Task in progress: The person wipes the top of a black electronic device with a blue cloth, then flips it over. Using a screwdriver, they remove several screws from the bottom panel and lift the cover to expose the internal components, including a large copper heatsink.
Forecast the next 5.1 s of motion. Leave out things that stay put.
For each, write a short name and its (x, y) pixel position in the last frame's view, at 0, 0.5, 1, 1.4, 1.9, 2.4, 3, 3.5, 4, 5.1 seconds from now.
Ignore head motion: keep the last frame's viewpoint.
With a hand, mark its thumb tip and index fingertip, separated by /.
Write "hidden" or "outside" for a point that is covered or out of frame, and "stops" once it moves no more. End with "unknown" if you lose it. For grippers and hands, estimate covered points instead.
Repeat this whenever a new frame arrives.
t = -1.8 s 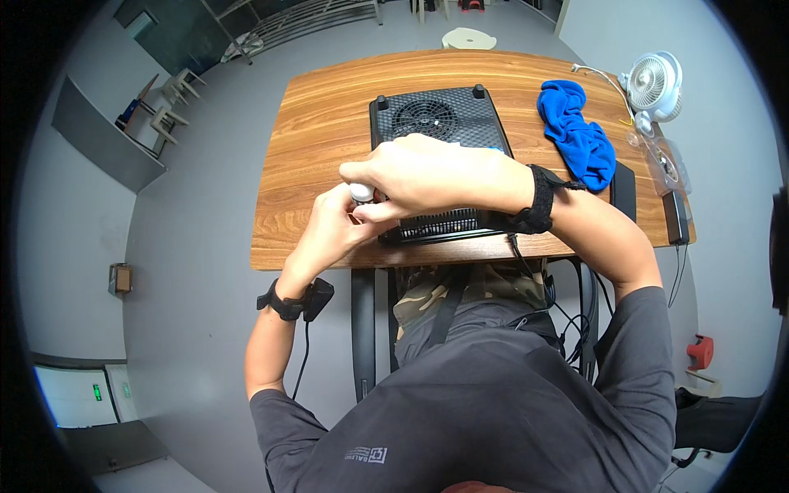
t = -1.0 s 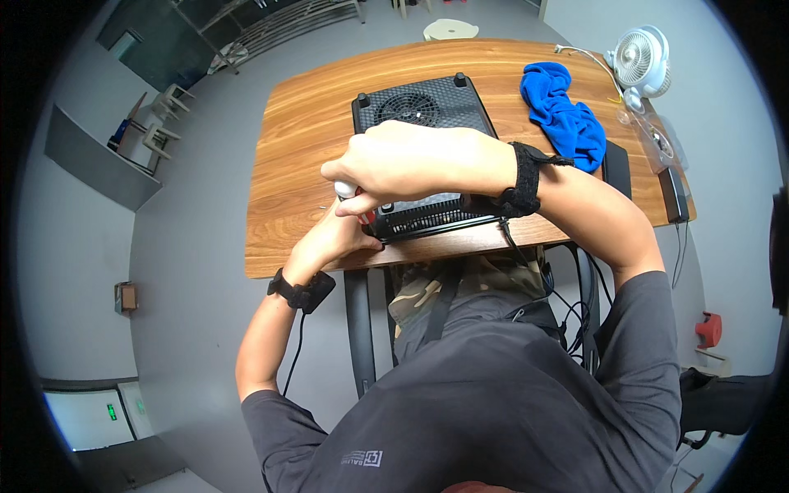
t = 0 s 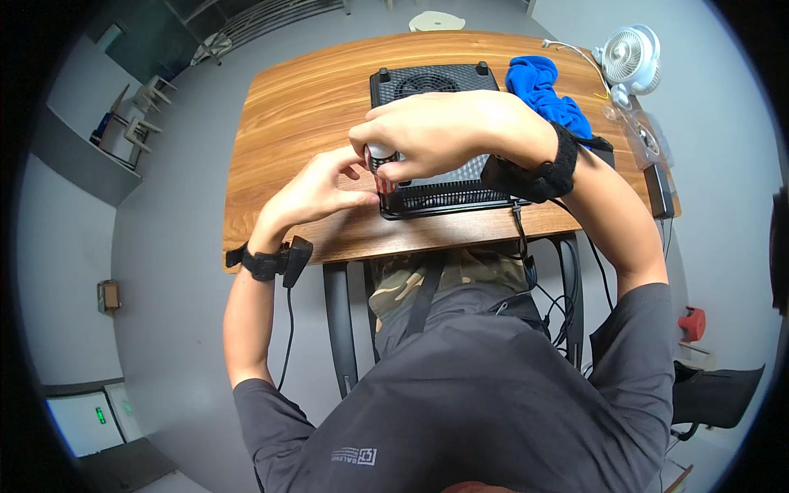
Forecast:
stars-and-stripes screwdriver: (385, 180) (376, 181) (369, 175) (368, 175) (360, 176) (359, 177) (360, 172) (357, 170) (359, 167) (359, 164)
left hand: (378, 201)/(377, 172) (384, 187)/(377, 176) (376, 188)/(371, 184) (374, 186)/(373, 173) (373, 192)/(368, 175) (377, 191)/(374, 178) (377, 188)/(372, 171) (372, 187)/(369, 175) (371, 183)/(366, 165) (372, 178)/(366, 156)
right hand: (384, 176)/(377, 152) (359, 170)/(370, 142) (350, 159)/(376, 144) (363, 169)/(359, 153) (358, 173)/(357, 149) (358, 181)/(348, 146) (352, 177)/(352, 136) (354, 175)/(351, 137) (353, 169)/(356, 130) (351, 159)/(355, 126)

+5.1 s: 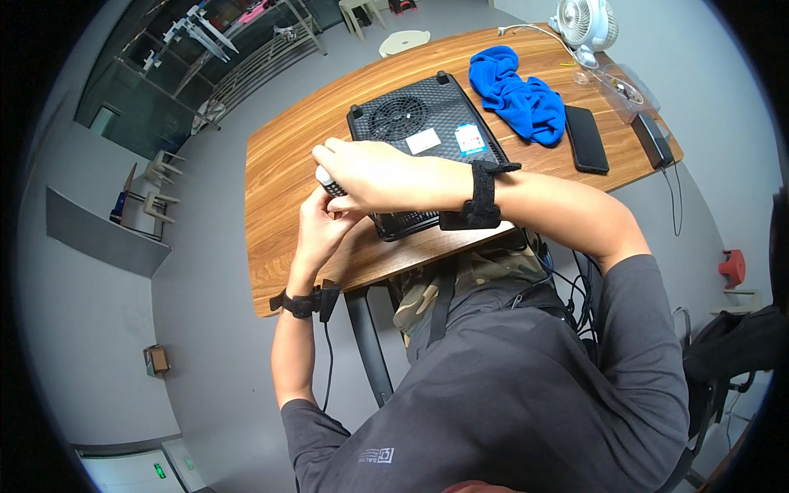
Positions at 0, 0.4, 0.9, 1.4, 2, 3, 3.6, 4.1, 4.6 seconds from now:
left hand: (362, 208)/(353, 191) (358, 211)/(351, 198) (360, 212)/(352, 199) (364, 208)/(353, 194) (358, 213)/(352, 202) (365, 215)/(352, 209) (370, 216)/(360, 204) (373, 219)/(358, 205) (372, 233)/(371, 225)

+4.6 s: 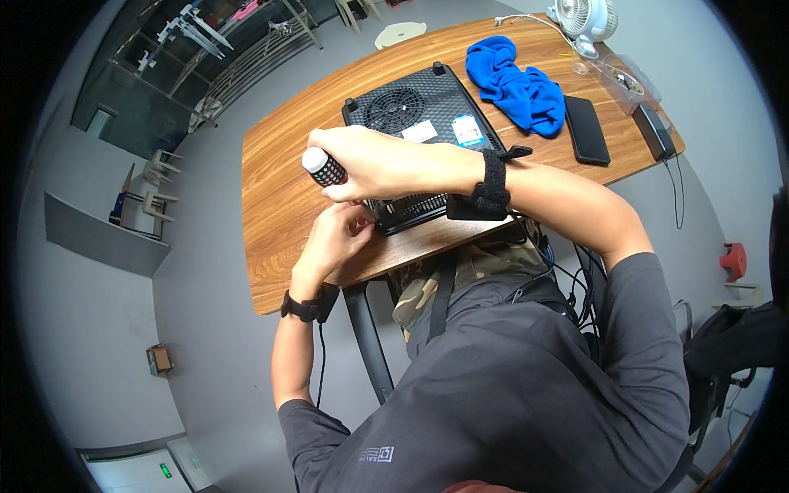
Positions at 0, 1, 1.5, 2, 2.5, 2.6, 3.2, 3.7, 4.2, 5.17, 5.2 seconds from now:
stars-and-stripes screwdriver: (343, 187) (352, 180) (351, 179) (354, 156) (404, 82) (423, 55) (455, 17) (446, 20) (441, 41) (432, 41) (433, 41)
small silver screw: (374, 223) (381, 219) (359, 211) (307, 240) hidden hidden hidden hidden hidden hidden hidden
left hand: (370, 227)/(369, 219) (377, 230)/(377, 228) (352, 222)/(349, 219) (305, 244)/(301, 245) (318, 210)/(316, 200) (340, 189)/(338, 174) (423, 140)/(421, 88) (418, 161)/(423, 105) (415, 174)/(421, 117) (409, 151)/(414, 106) (408, 142)/(412, 101)
right hand: (328, 188)/(324, 157) (331, 183)/(332, 149) (332, 178)/(336, 145) (334, 154)/(341, 118) (385, 70)/(396, 47) (409, 41)/(421, 21) (444, 5)/outside (438, 8)/outside (432, 40)/(440, 25) (420, 44)/(420, 23) (420, 44)/(421, 23)

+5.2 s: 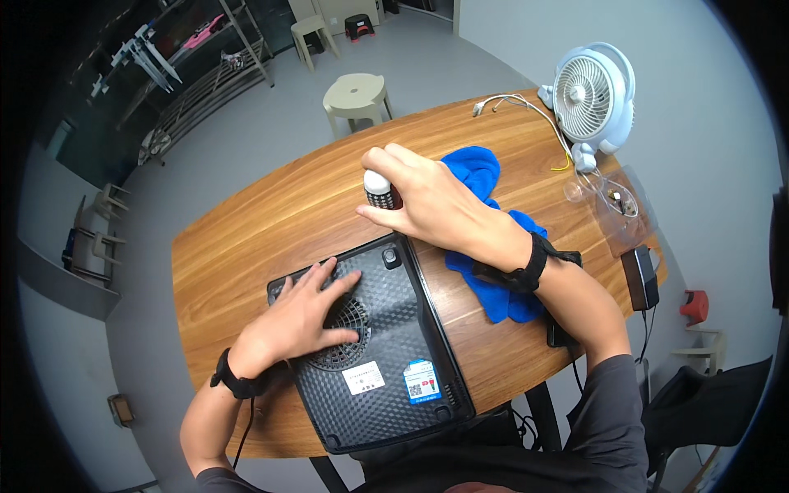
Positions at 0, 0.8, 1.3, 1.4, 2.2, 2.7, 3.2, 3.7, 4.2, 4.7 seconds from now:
stars-and-stripes screwdriver: (387, 207) (371, 216) (376, 212) (378, 209) (372, 212) (371, 206) (374, 205) (375, 203) (375, 201) (382, 197)
left hand: (353, 339)/(356, 273) (377, 221)/(362, 204) (385, 222)/(370, 208) (387, 222)/(374, 207) (382, 221)/(368, 208) (388, 219)/(370, 202) (387, 221)/(366, 204) (371, 216)/(366, 204) (376, 220)/(367, 201) (382, 220)/(370, 208)
right hand: (367, 212)/(369, 172) (354, 213)/(366, 188) (370, 217)/(376, 190) (367, 216)/(375, 188) (367, 215)/(353, 178) (361, 214)/(361, 173) (362, 215)/(367, 175) (369, 213)/(368, 172) (366, 220)/(369, 178) (374, 207)/(367, 164)

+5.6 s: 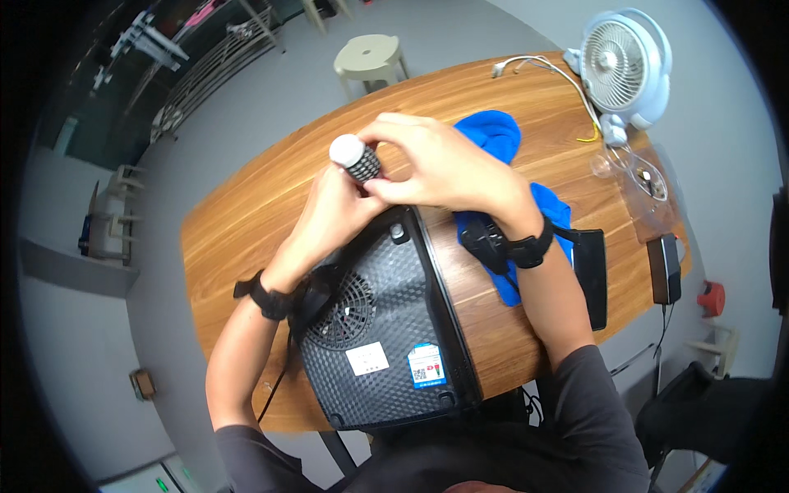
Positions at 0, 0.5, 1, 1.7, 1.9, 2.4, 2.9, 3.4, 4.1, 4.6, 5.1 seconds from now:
stars-and-stripes screwdriver: (370, 176) (373, 177) (377, 182) (376, 179) (375, 178) (372, 178) (377, 172) (347, 189) (362, 192) (329, 199) (256, 217)
small silver screw: hidden hidden hidden hidden hidden hidden hidden (316, 241) (258, 372) (260, 376) (255, 382)
left hand: (392, 191)/(378, 171) (399, 193)/(376, 175) (390, 198)/(378, 170) (388, 198)/(379, 181) (386, 199)/(377, 181) (388, 201)/(376, 178) (392, 215)/(386, 198) (321, 240)/(318, 242) (269, 366)/(269, 371) (270, 370)/(270, 369) (253, 309)/(248, 293)
right hand: (373, 186)/(361, 143) (367, 186)/(359, 137) (372, 195)/(365, 147) (374, 189)/(363, 142) (372, 190)/(362, 143) (367, 191)/(355, 142) (367, 185)/(360, 127) (363, 191)/(360, 134) (370, 183)/(356, 138) (329, 182)/(316, 140) (245, 205)/(237, 166)

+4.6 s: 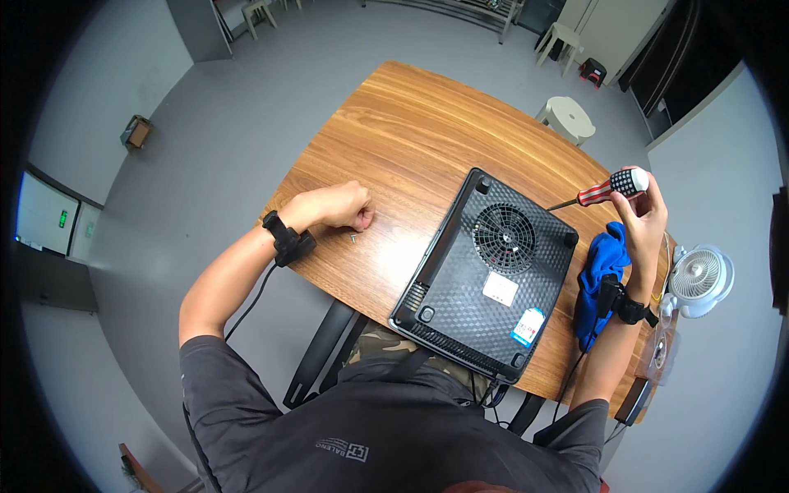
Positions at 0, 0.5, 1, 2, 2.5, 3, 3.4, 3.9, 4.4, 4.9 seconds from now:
stars-and-stripes screwdriver: (597, 194) (556, 151) (510, 137) (504, 145) (506, 146) (506, 144) (496, 146) (501, 148) (501, 146) (498, 153)
left hand: (360, 227)/(359, 226) (435, 176)/(437, 163) (506, 151)/(510, 143) (503, 160)/(497, 150) (504, 164)/(498, 149) (502, 162)/(502, 146) (502, 166)/(499, 146) (501, 162)/(503, 144) (500, 164)/(496, 146) (502, 172)/(500, 152)
right hand: (612, 190)/(622, 171) (568, 143)/(579, 124) (514, 136)/(528, 117) (508, 150)/(524, 125) (509, 148)/(521, 124) (512, 146)/(520, 119) (501, 143)/(514, 122) (502, 143)/(514, 125) (498, 143)/(514, 118) (499, 153)/(510, 133)

